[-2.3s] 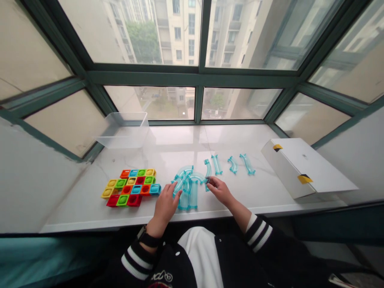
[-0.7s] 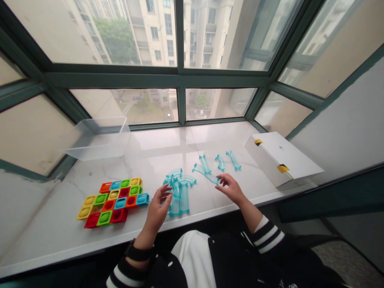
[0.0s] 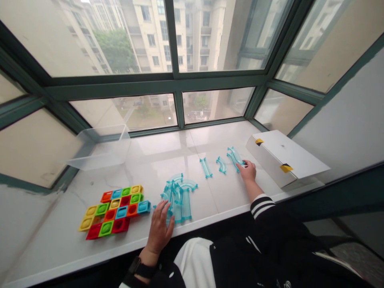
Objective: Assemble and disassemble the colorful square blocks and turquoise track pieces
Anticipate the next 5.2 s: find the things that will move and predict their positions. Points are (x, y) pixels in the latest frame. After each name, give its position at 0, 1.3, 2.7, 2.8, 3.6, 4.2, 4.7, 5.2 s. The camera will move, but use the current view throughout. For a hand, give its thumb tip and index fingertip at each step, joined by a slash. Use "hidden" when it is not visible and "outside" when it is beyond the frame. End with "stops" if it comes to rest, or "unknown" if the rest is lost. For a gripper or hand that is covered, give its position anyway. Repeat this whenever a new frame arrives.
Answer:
turquoise straight track piece: (169, 190) (169, 190) (165, 189) (165, 187) (188, 182) (207, 168) stops
left hand: (171, 216)/(171, 203) (170, 215)/(169, 202) (168, 199)/(161, 193) (169, 198)/(161, 192) (190, 192)/(185, 186) (204, 185)/(203, 176) (215, 181)/(210, 172) (214, 180)/(208, 172)
right hand: (237, 162)/(242, 161) (240, 173)/(244, 171) (201, 197)/(198, 198) (201, 196)/(198, 197) (193, 195)/(191, 193) (214, 178)/(212, 176) (215, 175)/(212, 173) (214, 175)/(209, 172)

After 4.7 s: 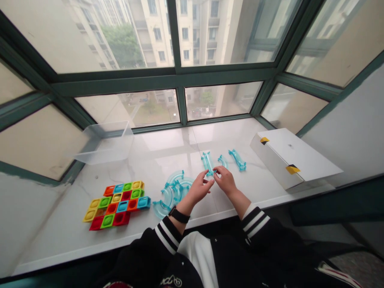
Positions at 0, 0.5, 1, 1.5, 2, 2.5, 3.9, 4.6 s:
left hand: (215, 180)/(210, 170) (214, 179)/(208, 170) (213, 180)/(207, 171) (214, 180)/(207, 172) (214, 180)/(208, 171) (215, 180)/(208, 172) (153, 199)/(153, 194) (176, 219)/(179, 205)
right hand: (216, 174)/(212, 171) (215, 173)/(210, 170) (214, 173)/(210, 171) (214, 174)/(210, 171) (213, 178)/(212, 169) (213, 179)/(212, 169) (215, 188)/(211, 185) (185, 202)/(180, 197)

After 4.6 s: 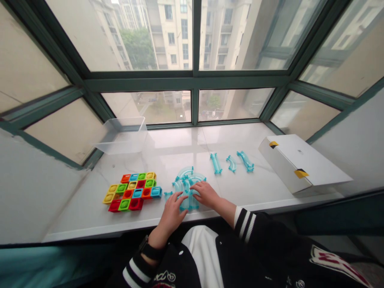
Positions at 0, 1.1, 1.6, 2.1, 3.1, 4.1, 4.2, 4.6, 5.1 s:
turquoise short curved track piece: (187, 186) (208, 171) (236, 163) (234, 159) stops
left hand: (185, 209)/(189, 197) (198, 186)/(202, 185) (222, 208)/(226, 204) (209, 206)/(214, 198) (208, 212)/(212, 199) stops
right hand: (194, 195)/(190, 190) (216, 186)/(213, 180) (238, 176)/(239, 173) (236, 168)/(236, 165) (234, 169)/(233, 165) (235, 170)/(232, 166) (235, 170)/(232, 166) (235, 170)/(232, 166) (236, 171)/(235, 164)

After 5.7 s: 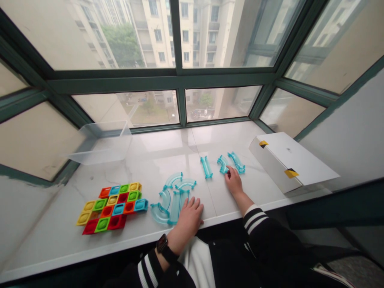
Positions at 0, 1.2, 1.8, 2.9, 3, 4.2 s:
left hand: (201, 222)/(204, 206) (154, 214)/(153, 205) (159, 212)/(155, 202) (176, 212)/(176, 198) (179, 211)/(178, 196) (189, 204)/(188, 192)
right hand: (227, 174)/(226, 167) (227, 184)/(228, 178) (223, 188)/(221, 184) (193, 190)/(189, 181) (193, 190)/(189, 179) (183, 175)/(181, 170)

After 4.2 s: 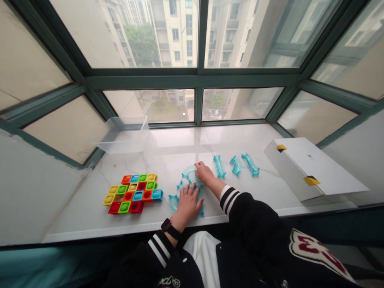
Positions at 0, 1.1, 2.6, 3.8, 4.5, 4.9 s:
turquoise long curved track piece: (188, 170) (206, 179) (239, 161) stops
left hand: (201, 199)/(200, 188) (195, 177)/(192, 170) (243, 180)/(237, 171) (234, 179)/(232, 174) (188, 183)/(190, 178) (178, 190)/(180, 184)
right hand: (196, 171)/(194, 166) (217, 193)/(215, 185) (243, 169)/(241, 169) (240, 170)/(238, 168) (240, 172)/(238, 167) (240, 173)/(241, 165)

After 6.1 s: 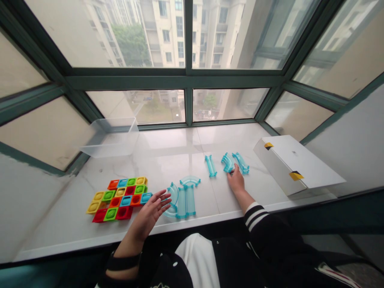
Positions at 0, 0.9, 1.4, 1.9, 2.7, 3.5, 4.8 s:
turquoise straight track piece: hidden (191, 200) (191, 200) (191, 200) (191, 200) (196, 203) (193, 182)
left hand: (161, 198)/(165, 191) (163, 209)/(162, 202) (165, 206)/(164, 199) (185, 217)/(185, 197) (183, 216)/(187, 200) (180, 215)/(187, 203) (196, 195)/(193, 192)
right hand: (228, 173)/(233, 164) (216, 189)/(214, 187) (202, 196)/(197, 191) (201, 188)/(194, 180) (195, 197)/(192, 195) (201, 204)/(196, 204) (199, 198)/(198, 184)

